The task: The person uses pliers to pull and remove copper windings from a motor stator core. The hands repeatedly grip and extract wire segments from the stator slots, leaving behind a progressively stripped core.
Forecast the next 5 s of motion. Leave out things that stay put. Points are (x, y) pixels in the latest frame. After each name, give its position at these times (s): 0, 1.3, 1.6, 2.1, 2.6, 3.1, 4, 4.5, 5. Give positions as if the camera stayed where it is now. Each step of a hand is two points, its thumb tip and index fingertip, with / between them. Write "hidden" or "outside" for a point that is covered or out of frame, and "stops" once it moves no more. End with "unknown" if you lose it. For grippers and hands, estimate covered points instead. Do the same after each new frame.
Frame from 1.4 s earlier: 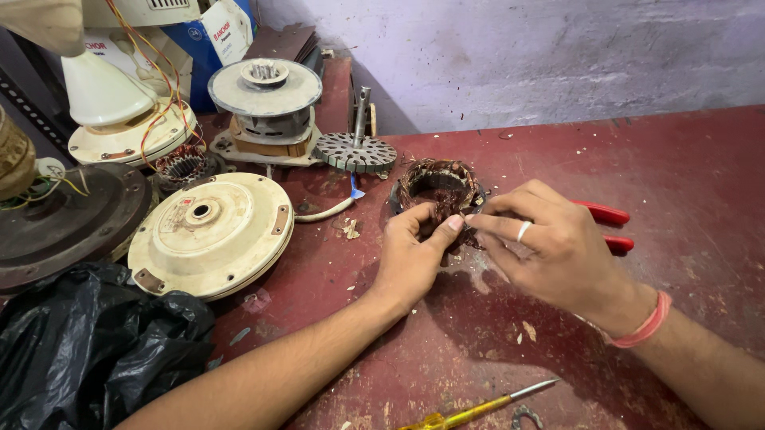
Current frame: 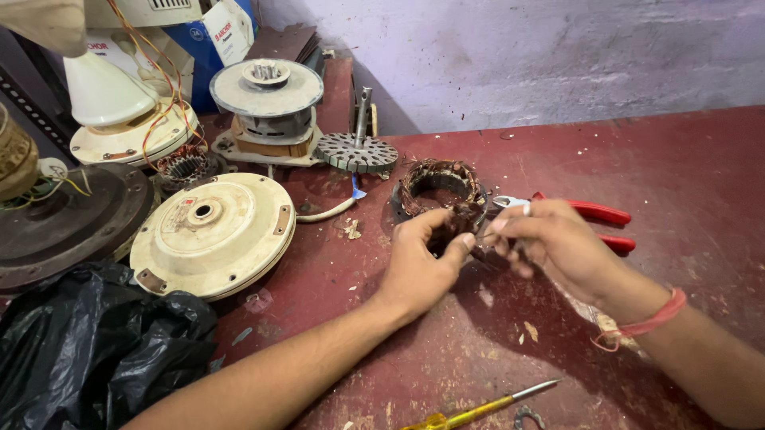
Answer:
left hand: (469, 238)/(468, 238) (458, 228)/(460, 226) (465, 233)/(463, 232) (454, 225)/(457, 218) (462, 238)/(457, 238) (456, 228)/(454, 222) (449, 226)/(454, 221) (464, 240)/(459, 237) (456, 230)/(452, 224)
right hand: (503, 226)/(489, 236) (488, 243)/(479, 215) (488, 241)/(488, 238) (495, 225)/(492, 196) (491, 229)/(490, 245) (483, 246)/(477, 225) (473, 241)/(474, 218) (497, 238)/(491, 243) (484, 246)/(485, 237)

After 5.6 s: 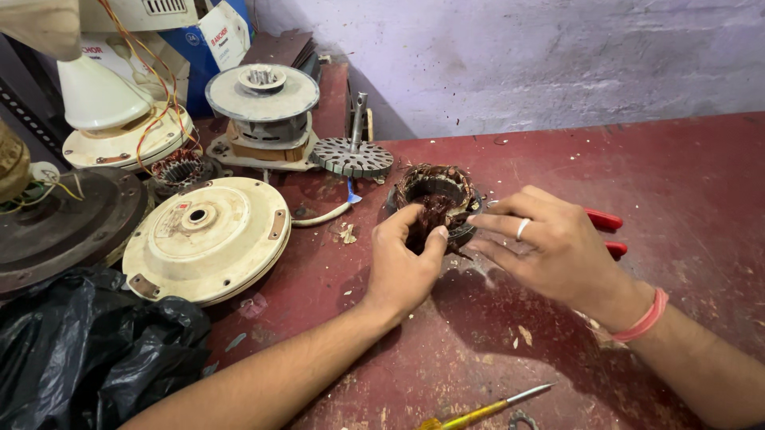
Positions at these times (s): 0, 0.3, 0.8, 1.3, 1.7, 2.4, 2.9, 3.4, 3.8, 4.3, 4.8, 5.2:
left hand: (442, 227)/(445, 220) (452, 240)/(447, 237) (444, 230)/(443, 223) (443, 230)/(444, 222) (444, 231)/(443, 223) (445, 232)/(446, 229) (441, 226)/(443, 215) (447, 237)/(446, 234) (443, 229)/(446, 223) (451, 241)/(445, 236) (443, 227)/(444, 222) (448, 236)/(444, 231)
right hand: (476, 251)/(475, 220) (486, 236)/(486, 248) (480, 251)/(472, 231) (494, 235)/(484, 226) (480, 252)/(483, 242) (478, 249)/(479, 238) (488, 238)/(486, 217) (485, 242)/(475, 235) (487, 245)/(473, 231) (485, 233)/(485, 244) (471, 247)/(473, 226) (473, 251)/(467, 248)

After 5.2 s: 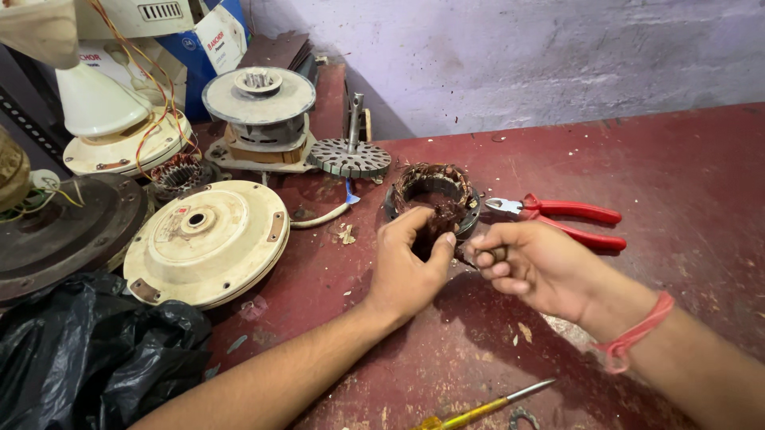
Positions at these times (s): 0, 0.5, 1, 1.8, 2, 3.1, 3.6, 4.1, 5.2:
left hand: (447, 234)/(443, 230) (445, 229)/(444, 222) (442, 232)/(444, 226) (455, 240)/(453, 233) (445, 230)/(443, 222) (449, 232)/(447, 228) (432, 222)/(433, 215) (442, 230)/(440, 226) (449, 230)/(450, 239)
right hand: (473, 249)/(466, 246) (481, 251)/(470, 232) (486, 235)/(482, 225) (491, 239)/(481, 249) (480, 253)/(473, 235) (470, 246)/(478, 240) (525, 195)/(525, 205) (473, 244)/(475, 237) (490, 223)/(480, 218)

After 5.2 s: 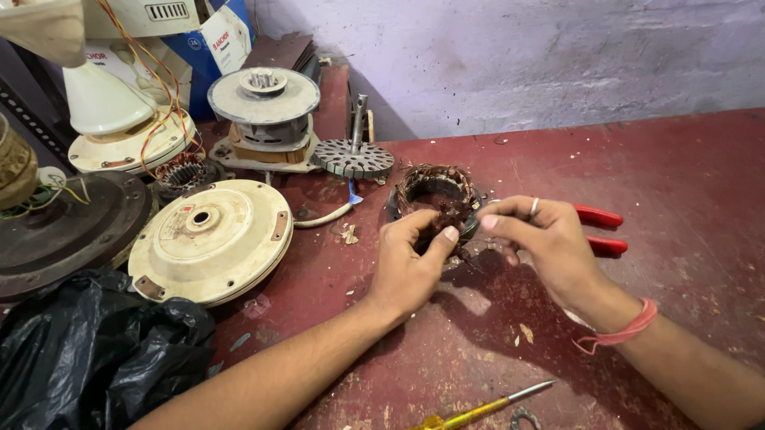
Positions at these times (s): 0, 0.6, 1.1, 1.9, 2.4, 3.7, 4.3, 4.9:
left hand: (451, 232)/(451, 240) (460, 235)/(450, 243) (452, 223)/(445, 238) (465, 234)/(457, 237) (470, 238)/(457, 238) (459, 230)/(456, 244) (454, 222)/(454, 234) (462, 232)/(454, 242)
right hand: (492, 224)/(482, 220) (474, 232)/(468, 231) (475, 231)/(473, 233) (481, 233)/(477, 224) (482, 233)/(480, 233) (480, 244)/(470, 232) (492, 242)/(483, 225) (473, 244)/(468, 249)

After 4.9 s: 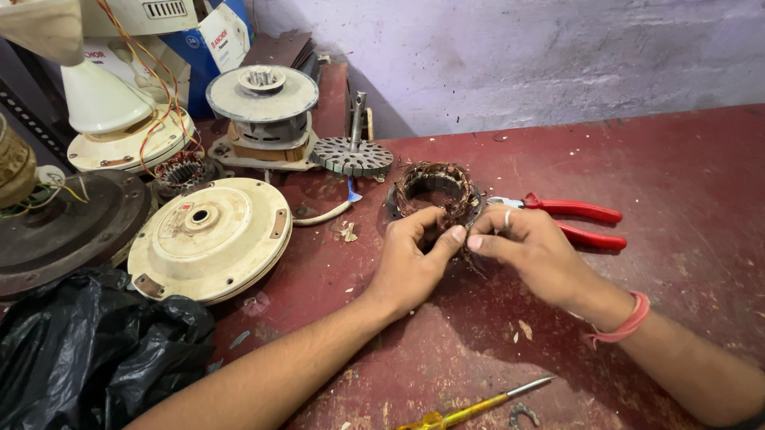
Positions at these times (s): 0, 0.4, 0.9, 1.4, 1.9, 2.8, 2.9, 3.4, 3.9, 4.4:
left hand: (462, 229)/(453, 239) (455, 223)/(454, 227) (449, 216)/(449, 213) (452, 221)/(451, 219) (462, 231)/(454, 226) (459, 231)/(456, 238) (459, 229)/(455, 238) (451, 222)/(446, 234) (460, 228)/(461, 233) (459, 235)/(461, 232)
right hand: (473, 242)/(468, 246) (489, 229)/(484, 229) (479, 238)/(476, 222) (471, 238)/(473, 223) (478, 236)/(492, 232) (504, 213)/(490, 199) (484, 230)/(473, 209) (496, 239)/(479, 224) (474, 243)/(476, 227) (485, 245)/(478, 234)

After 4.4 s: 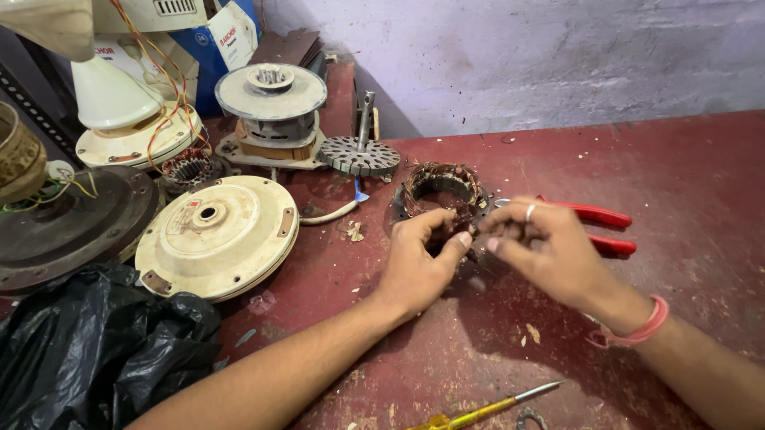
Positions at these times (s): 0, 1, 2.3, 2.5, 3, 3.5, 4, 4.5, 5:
right hand: (491, 247)/(484, 236) (500, 229)/(494, 220) (498, 241)/(495, 256) (507, 233)/(493, 229) (487, 243)/(486, 254) (491, 253)/(485, 235) (496, 234)/(495, 247) (483, 244)/(484, 229) (484, 248)/(485, 248)

